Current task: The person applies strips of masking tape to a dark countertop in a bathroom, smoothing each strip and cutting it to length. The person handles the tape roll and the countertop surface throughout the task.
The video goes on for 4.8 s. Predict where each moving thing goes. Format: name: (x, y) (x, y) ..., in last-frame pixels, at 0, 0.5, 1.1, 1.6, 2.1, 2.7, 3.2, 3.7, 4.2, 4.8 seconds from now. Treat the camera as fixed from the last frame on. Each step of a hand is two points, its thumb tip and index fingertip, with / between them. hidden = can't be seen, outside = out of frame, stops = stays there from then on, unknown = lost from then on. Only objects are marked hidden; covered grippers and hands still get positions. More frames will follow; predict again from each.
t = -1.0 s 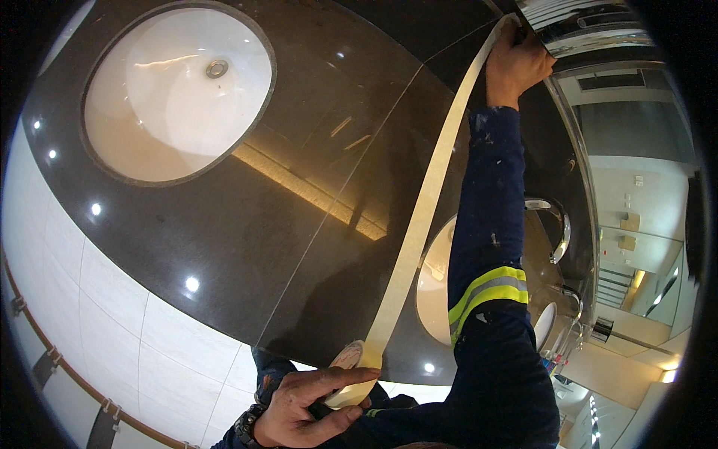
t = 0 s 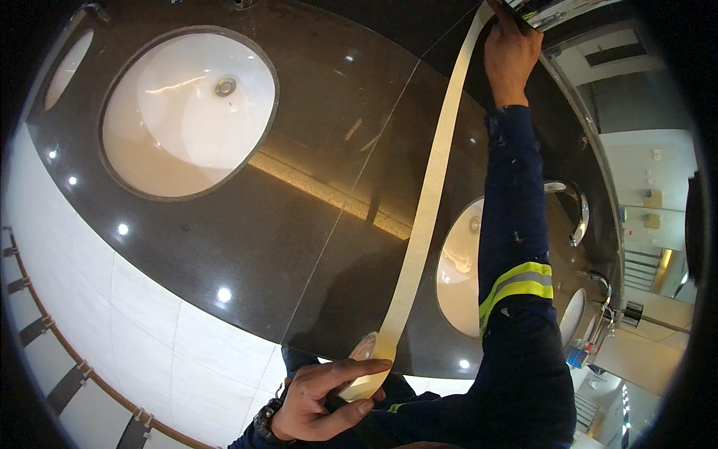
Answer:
roll of cream masking tape: (363, 369) (406, 339) (392, 300) (357, 303) (356, 312) (360, 312) (374, 301) (421, 202) (422, 225) (418, 201)
left hand: (371, 401)/(380, 361) (404, 369)/(425, 318) (384, 249)/(394, 217) (423, 79)/(411, 71) (439, 98)/(429, 91) (339, 360)/(349, 319) (374, 342)/(378, 332) (435, 213)/(441, 229) (420, 240)/(438, 250) (419, 208)/(439, 216)
right hand: (503, 28)/(501, 8) (457, 178)/(450, 164) (362, 324)/(382, 315) (336, 331)/(355, 314) (450, 191)/(455, 183) (444, 85)/(456, 91) (444, 75)/(443, 67) (439, 72)/(434, 61) stops

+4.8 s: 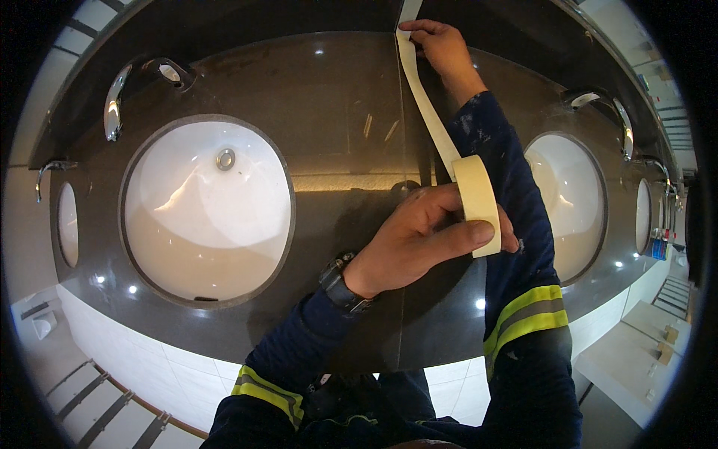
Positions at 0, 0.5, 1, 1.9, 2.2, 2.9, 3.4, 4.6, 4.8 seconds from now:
roll of cream masking tape: (476, 207) (476, 207) (480, 210) (475, 188) (471, 181) (467, 175) (439, 228) (431, 392) (419, 394)
left hand: (485, 233)/(504, 220) (489, 229)/(506, 231) (490, 236)/(508, 227) (473, 190)/(504, 203) (471, 177)/(500, 198) (468, 173)/(497, 188) (448, 263)/(474, 251) (434, 402)/(433, 385) (423, 405)/(428, 404)
right hand: (411, 31)/(399, 26) (412, 31)/(400, 27) (411, 33)/(399, 26) (412, 35)/(404, 29) (415, 37)/(404, 28) (418, 34)/(406, 27) (421, 43)/(400, 31) (387, 25)/(386, 20) (387, 23)/(383, 15)

